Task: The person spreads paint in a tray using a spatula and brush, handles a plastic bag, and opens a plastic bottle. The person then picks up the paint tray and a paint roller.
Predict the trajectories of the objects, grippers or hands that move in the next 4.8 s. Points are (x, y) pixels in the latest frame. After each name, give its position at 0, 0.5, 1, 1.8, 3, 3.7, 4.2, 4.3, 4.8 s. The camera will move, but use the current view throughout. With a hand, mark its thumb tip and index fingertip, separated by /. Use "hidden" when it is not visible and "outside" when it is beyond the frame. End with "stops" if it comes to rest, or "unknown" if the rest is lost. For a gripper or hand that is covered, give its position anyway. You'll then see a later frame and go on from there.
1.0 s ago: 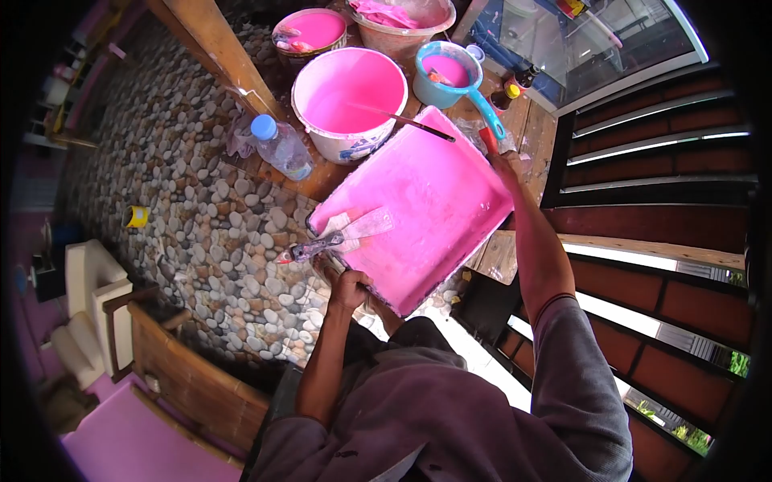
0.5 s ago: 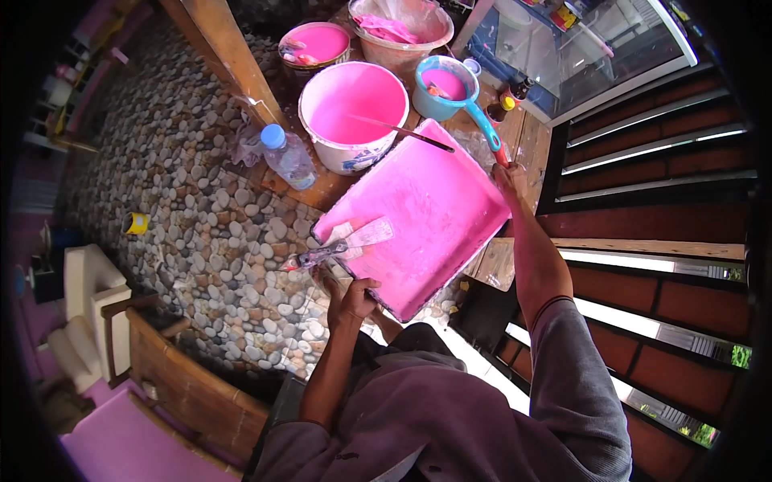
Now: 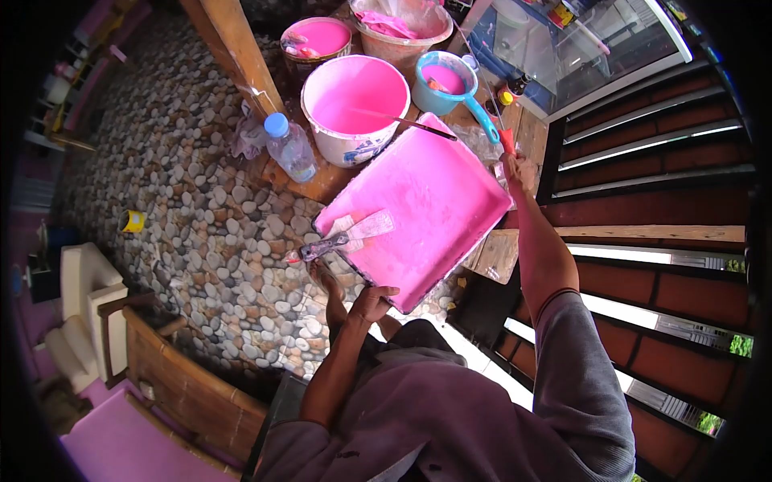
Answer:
pink paint tray with spatula and brush: (414, 212) (413, 213) (403, 223) (375, 238) (372, 250) (377, 258) (363, 248) (357, 246) (332, 233)
long paint roller with red handle: (490, 96) (500, 90) (495, 98) (482, 136) (481, 150) (477, 178) (499, 169) (507, 170) (442, 187)
left hand: (395, 288)/(393, 266) (393, 298)/(396, 293) (372, 301)/(377, 289) (289, 316)/(323, 289) (361, 312)/(363, 299) (358, 321)/(358, 307) (348, 313)/(349, 300) (346, 310)/(348, 298) (346, 290)/(340, 280)
right hand: (504, 155)/(509, 158) (510, 153)/(513, 159) (497, 170)/(495, 170) (468, 221)/(471, 206) (464, 244)/(464, 230) (467, 248)/(462, 248) (493, 262)/(493, 264) (498, 273)/(500, 274) (486, 270)/(491, 272)

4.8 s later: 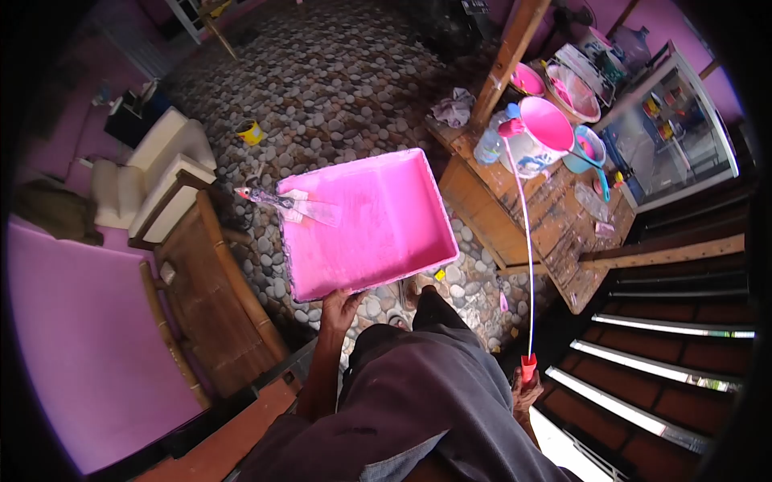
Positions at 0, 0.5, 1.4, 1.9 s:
pink paint tray with spatula and brush: (367, 223) (352, 189) (294, 85) (258, 34)
long paint roller with red handle: (528, 241) (420, 117) (294, 10) outside
left hand: (344, 287)/(348, 275) (360, 258)/(355, 244) (287, 130)/(287, 124) (246, 61)/(246, 59)
right hand: (519, 368)/(526, 374) (464, 205)/(473, 209) (338, 48)/(337, 52) (287, 0)/(286, 5)

